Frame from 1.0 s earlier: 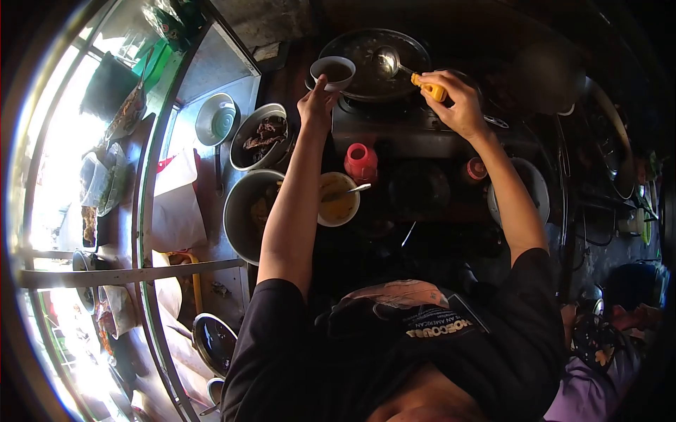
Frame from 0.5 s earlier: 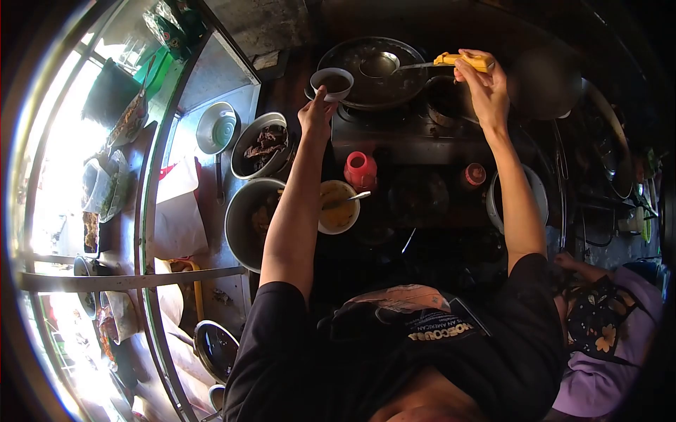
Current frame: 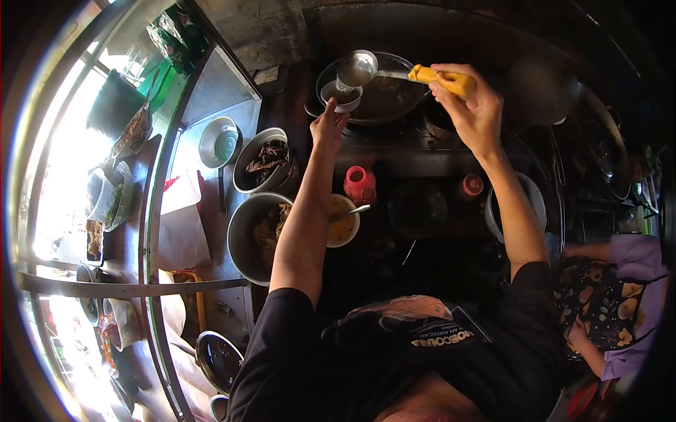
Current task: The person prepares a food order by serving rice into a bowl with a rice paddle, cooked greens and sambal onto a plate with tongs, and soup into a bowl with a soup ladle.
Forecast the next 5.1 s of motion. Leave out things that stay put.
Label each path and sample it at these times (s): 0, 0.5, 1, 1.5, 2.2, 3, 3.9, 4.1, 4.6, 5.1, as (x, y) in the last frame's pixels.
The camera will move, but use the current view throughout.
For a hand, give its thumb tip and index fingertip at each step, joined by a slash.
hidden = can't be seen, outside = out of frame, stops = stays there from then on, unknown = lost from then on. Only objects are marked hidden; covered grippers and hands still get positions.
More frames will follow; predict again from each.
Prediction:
small white soup bowl: (341, 96) (338, 89) (328, 97) (333, 94) (334, 85) (327, 157) (491, 372) (511, 403) outside outside
metal soup ladle with yellow handle: (401, 75) (396, 76) (406, 93) (413, 71) (405, 77) (392, 118) (407, 136) (407, 136) (407, 136) hidden
left hand: (330, 98)/(338, 107) (326, 94)/(334, 102) (319, 102)/(323, 105) (323, 99)/(329, 105) (321, 92)/(331, 97) (301, 175)/(314, 168) (475, 383)/(480, 367) (501, 409)/(505, 398) outside outside
right hand: (436, 85)/(438, 69) (429, 120)/(423, 101) (427, 106)/(428, 94) (446, 80)/(449, 65) (431, 115)/(426, 98) (415, 157)/(397, 147) (442, 394)/(445, 387) (444, 411)/(448, 405) outside outside

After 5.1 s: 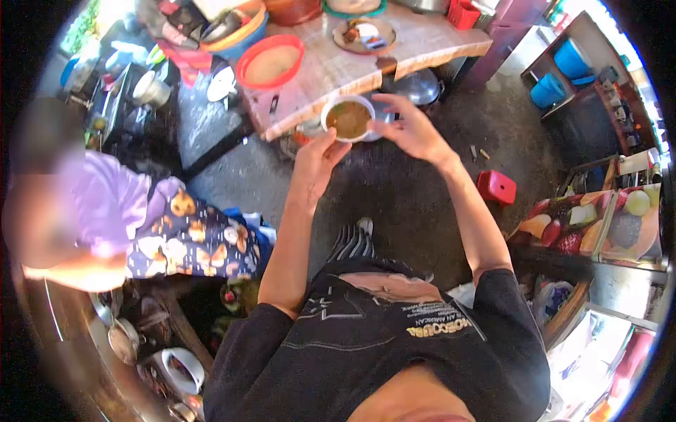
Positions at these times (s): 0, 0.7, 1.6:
small white soup bowl: (348, 118) (396, 22) (380, 20)
left hand: (331, 133)/(339, 128) (388, 29)/(389, 34) (343, 69)/(334, 62)
right hand: (375, 127)/(377, 98) (399, 34)/(395, 13) (385, 29)/(382, 13)

